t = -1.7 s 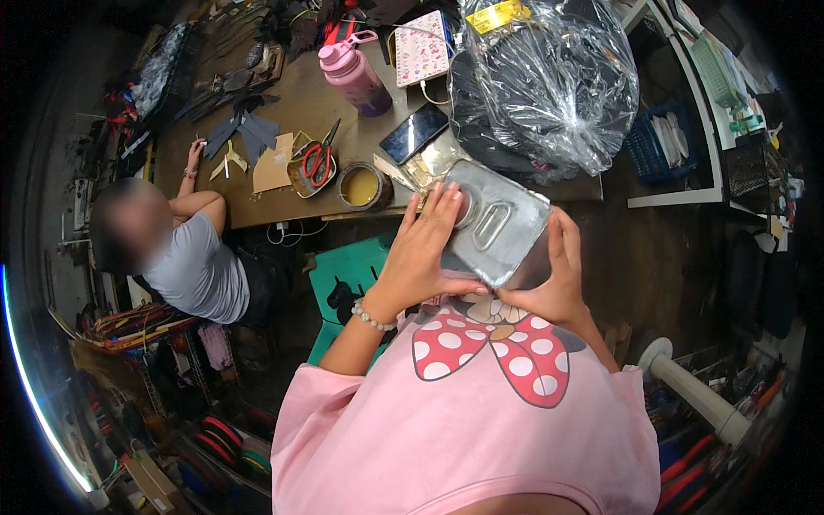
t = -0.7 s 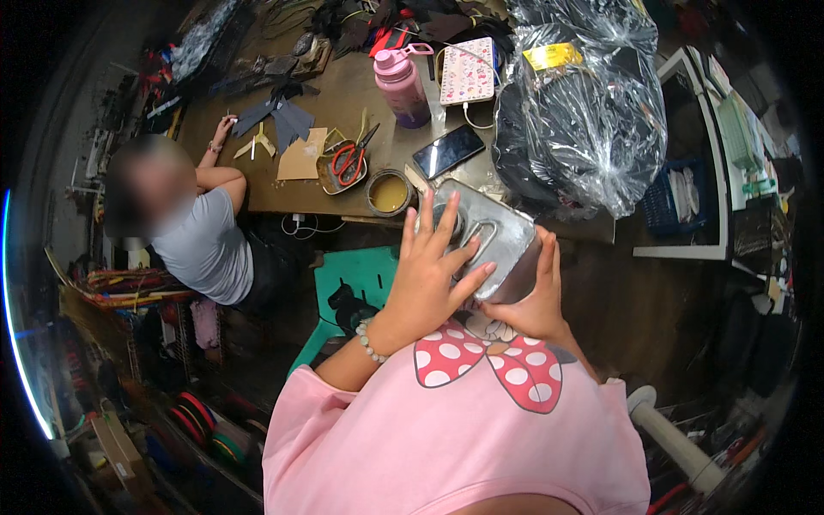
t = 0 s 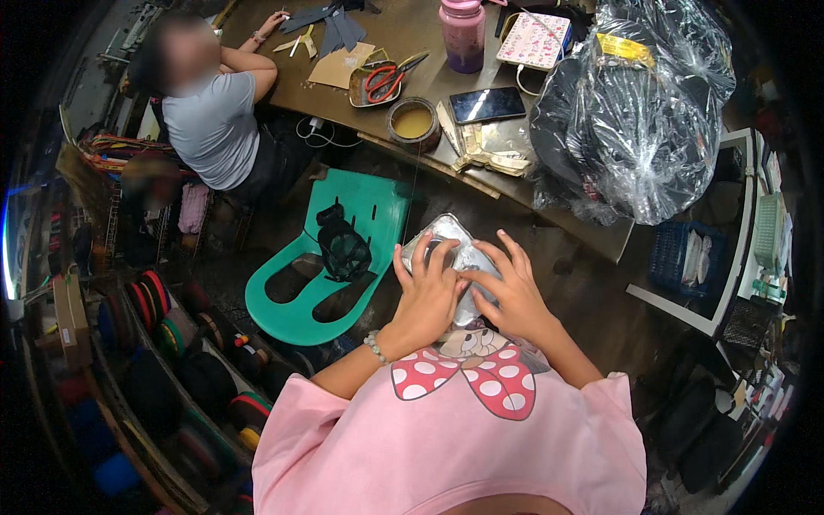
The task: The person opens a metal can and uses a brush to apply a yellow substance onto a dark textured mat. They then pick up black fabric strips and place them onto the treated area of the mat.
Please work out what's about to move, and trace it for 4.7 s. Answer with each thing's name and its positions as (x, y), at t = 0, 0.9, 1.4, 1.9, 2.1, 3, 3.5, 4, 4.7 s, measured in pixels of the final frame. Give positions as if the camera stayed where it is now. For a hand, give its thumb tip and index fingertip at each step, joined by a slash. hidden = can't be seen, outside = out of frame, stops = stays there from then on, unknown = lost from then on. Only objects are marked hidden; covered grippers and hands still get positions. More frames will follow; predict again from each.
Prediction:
rectangular silver metal tin: (451, 264) (504, 233) hidden hidden hidden hidden hidden hidden hidden
round red can of yellow glue: (413, 125) (413, 125) (413, 125) (413, 125) (413, 125) (402, 149) (460, 316) (604, 263) (736, 143)
left hand: (462, 285)/(451, 280) (417, 349)/(412, 335) (433, 334)/(426, 322) (433, 187)/(423, 163) (451, 138)/(445, 105) (425, 174)/(418, 133) (470, 316)/(460, 294) (594, 278)/(598, 251) (729, 167)/(739, 138)
right hand: (476, 297)/(468, 274) (505, 232)/(510, 235) (474, 236)/(477, 237) (513, 282)/(516, 281) (534, 272)/(535, 271) (529, 269)/(528, 272) (613, 339)/(609, 338) (632, 334)/(630, 333) (697, 171)/(703, 152)

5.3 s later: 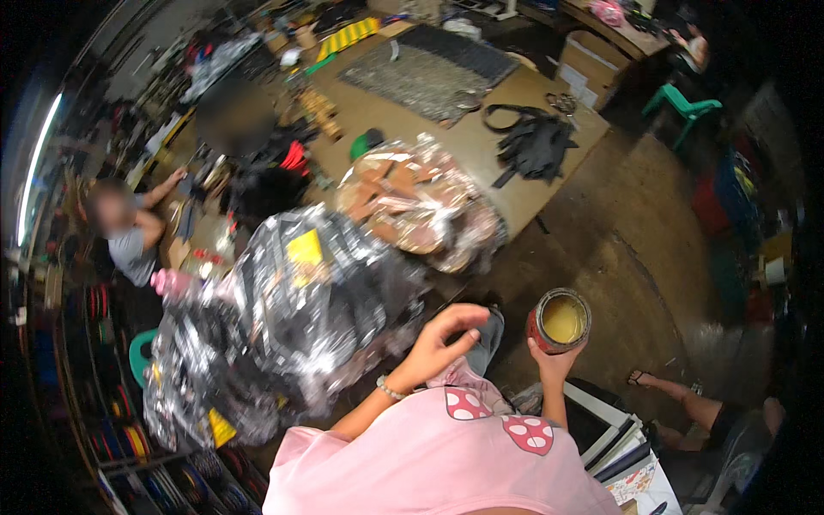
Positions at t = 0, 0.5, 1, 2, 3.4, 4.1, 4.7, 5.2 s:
round red can of yellow glue: (560, 322) (660, 260) (673, 122) (589, 43) (461, 77) (461, 77) (452, 76) (430, 61)
round can lid: hidden (463, 103) (452, 104) (591, 37) (461, 69) (461, 69) (444, 73) (418, 61)
white toothbrush with black bristles: (394, 50) (394, 50) (394, 50) (394, 50) (394, 50) (394, 50) (395, 50) (376, 59)
left hand: (476, 335)/(486, 318) (457, 103)/(440, 95) (459, 111)/(438, 99) (598, 41)/(582, 31) outside (483, 10)/(474, 10) (443, 78)/(429, 81) (414, 59)/(408, 64)
right hand: (533, 341)/(584, 324) (639, 270)/(670, 273) (665, 145)/(684, 138) (596, 63)/(577, 36) (493, 98)/(490, 101) (481, 118)/(474, 123) (400, 33)/(396, 41) (382, 49)/(379, 50)

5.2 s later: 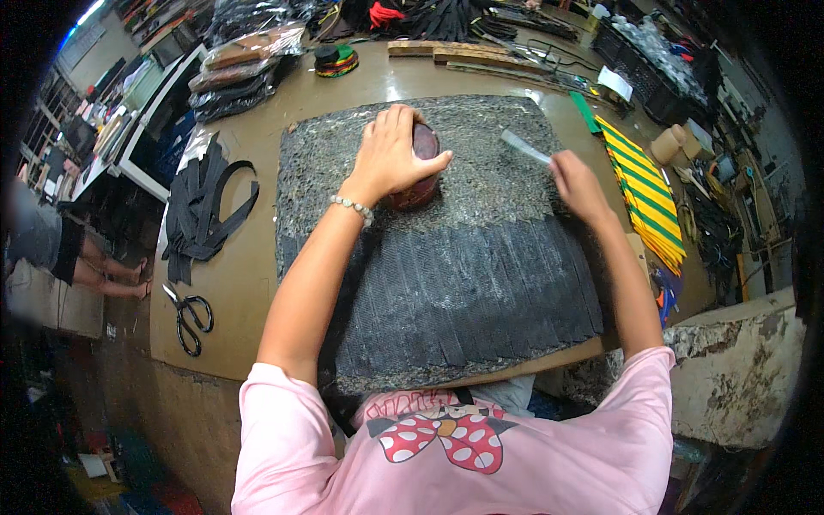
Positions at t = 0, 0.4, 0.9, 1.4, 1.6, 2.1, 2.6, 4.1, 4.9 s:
round can lid: (417, 144) (355, 144) (309, 119) (422, 144) (415, 142) (413, 144) (414, 143) (331, 133) (352, 130)
white toothbrush with black bristles: (530, 149) (435, 145) (436, 147) (617, 262) (595, 271) (564, 201) (585, 260) (446, 148) (537, 145)
left hand: (443, 155)/(414, 117) (311, 125)/(343, 112) (269, 92)/(300, 91) (449, 153)/(421, 116) (440, 150)/(416, 116) (436, 151)/(413, 117) (439, 151)/(413, 118) (295, 114)/(325, 104) (354, 104)/(359, 100)
right hand: (551, 166)/(552, 164) (479, 157)/(462, 146) (456, 165)/(449, 167) (620, 273)/(615, 261) (609, 278)/(606, 269) (582, 210)/(580, 201) (599, 264)/(596, 256) (477, 150)/(473, 144) (556, 177)/(537, 174)

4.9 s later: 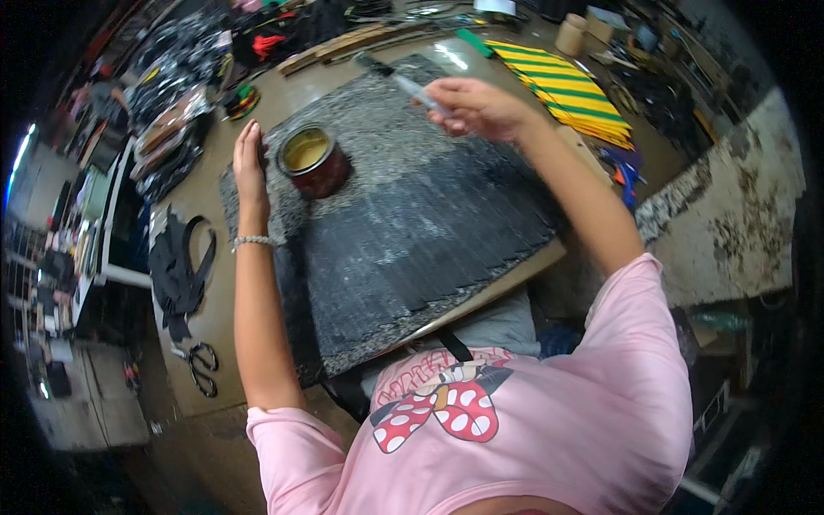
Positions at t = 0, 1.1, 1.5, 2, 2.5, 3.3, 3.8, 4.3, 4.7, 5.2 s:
round can lid: (261, 152) (313, 138) (312, 137) (312, 137) (309, 140) (296, 151) (296, 151) (296, 151) (296, 151) (312, 142)
white toothbrush with black bristles: (409, 88) (526, 166) (485, 110) (536, 149) (545, 92) (539, 154) (543, 144) (538, 168) (542, 154) (525, 166)
left hand: (250, 131)/(257, 126) (333, 133)/(308, 116) (333, 133)/(308, 116) (334, 133)/(308, 117) (322, 122)/(298, 109) (480, 130)/(472, 129) (483, 130)/(468, 132) (478, 137)/(469, 133) (477, 128)/(470, 128) (338, 151)/(314, 106)
right hand: (430, 105)/(418, 112) (539, 159)/(535, 151) (507, 113)/(506, 108) (552, 150)/(552, 148) (533, 117)/(541, 114) (533, 192)/(539, 180) (530, 177)/(535, 169) (538, 194)/(541, 190) (562, 170)/(558, 156) (548, 166)/(542, 174)

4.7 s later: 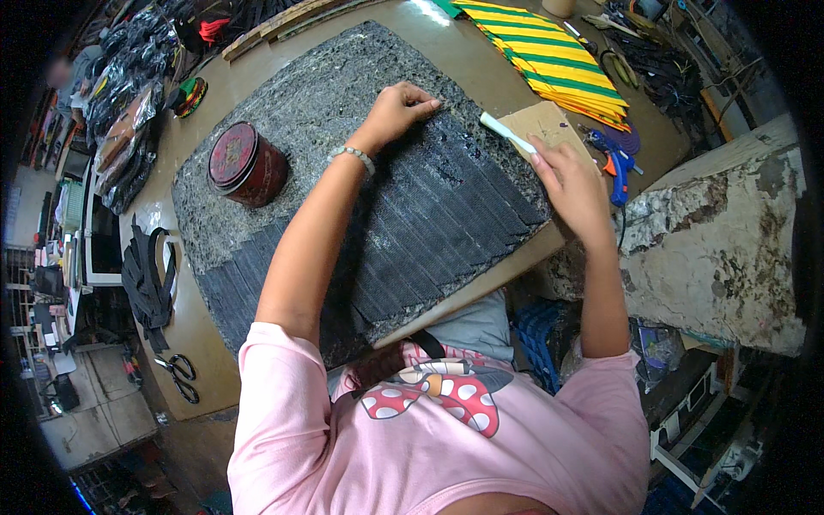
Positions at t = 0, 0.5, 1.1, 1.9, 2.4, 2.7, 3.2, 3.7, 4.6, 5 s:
round red can of yellow glue: (250, 166) (250, 166) (250, 166) (234, 194) (196, 336) (204, 381) (204, 384) (209, 372) (243, 345) (288, 329)
round can lid: (233, 153) (247, 144) (200, 202) (196, 221) stops
white toothbrush with black bristles: (515, 139) (491, 156) (329, 109) (246, 189) (404, 258) (350, 250) (407, 328) (413, 292) (386, 298) (286, 333)
left hand: (437, 105)/(431, 104) (271, 153)/(243, 105) (170, 201)/(170, 197) (266, 218)/(196, 186) (207, 361)/(174, 345) (211, 416)/(184, 399) (210, 416)/(189, 404) (225, 405)/(189, 388) (294, 373)/(198, 343) (336, 356)/(232, 325)
right hand: (539, 160)/(535, 141) (520, 158)/(512, 166) (373, 126)/(361, 112) (262, 197)/(267, 195) (424, 251)/(417, 242) (377, 237)/(370, 232) (426, 300)/(414, 298) (447, 277)/(425, 278) (426, 300)/(413, 292) (334, 319)/(303, 317)

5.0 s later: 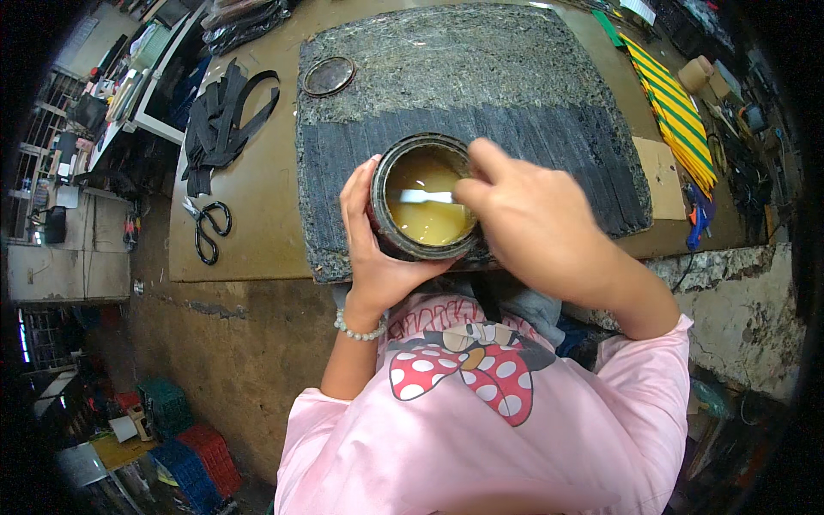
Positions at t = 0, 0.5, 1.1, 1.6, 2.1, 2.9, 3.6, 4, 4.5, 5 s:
round red can of yellow glue: (427, 200) (439, 165) (353, 185) (354, 186) (366, 187) (443, 182) (392, 180) (374, 188) (401, 189) (445, 183)
white toothbrush with black bristles: (438, 197) (498, 265) (526, 160) (559, 229) (563, 238) (495, 157) (561, 186) (563, 226) (557, 168) (563, 186)
left hand: (456, 253)/(367, 164) (470, 221)/(380, 132) (379, 223)/(301, 176) (376, 226)/(305, 175) (398, 233)/(317, 172) (477, 238)/(387, 148) (422, 231)/(336, 164) (398, 235)/(323, 176) (420, 238)/(345, 171) (472, 242)/(386, 148)
right hand: (502, 204)/(472, 187) (553, 251)/(524, 261) (553, 167)/(547, 156) (588, 227)/(581, 221) (591, 234)/(579, 224) (543, 178)/(525, 172) (582, 189)/(582, 182) (587, 223)/(586, 220) (582, 175)/(585, 172) (600, 202)/(592, 185)

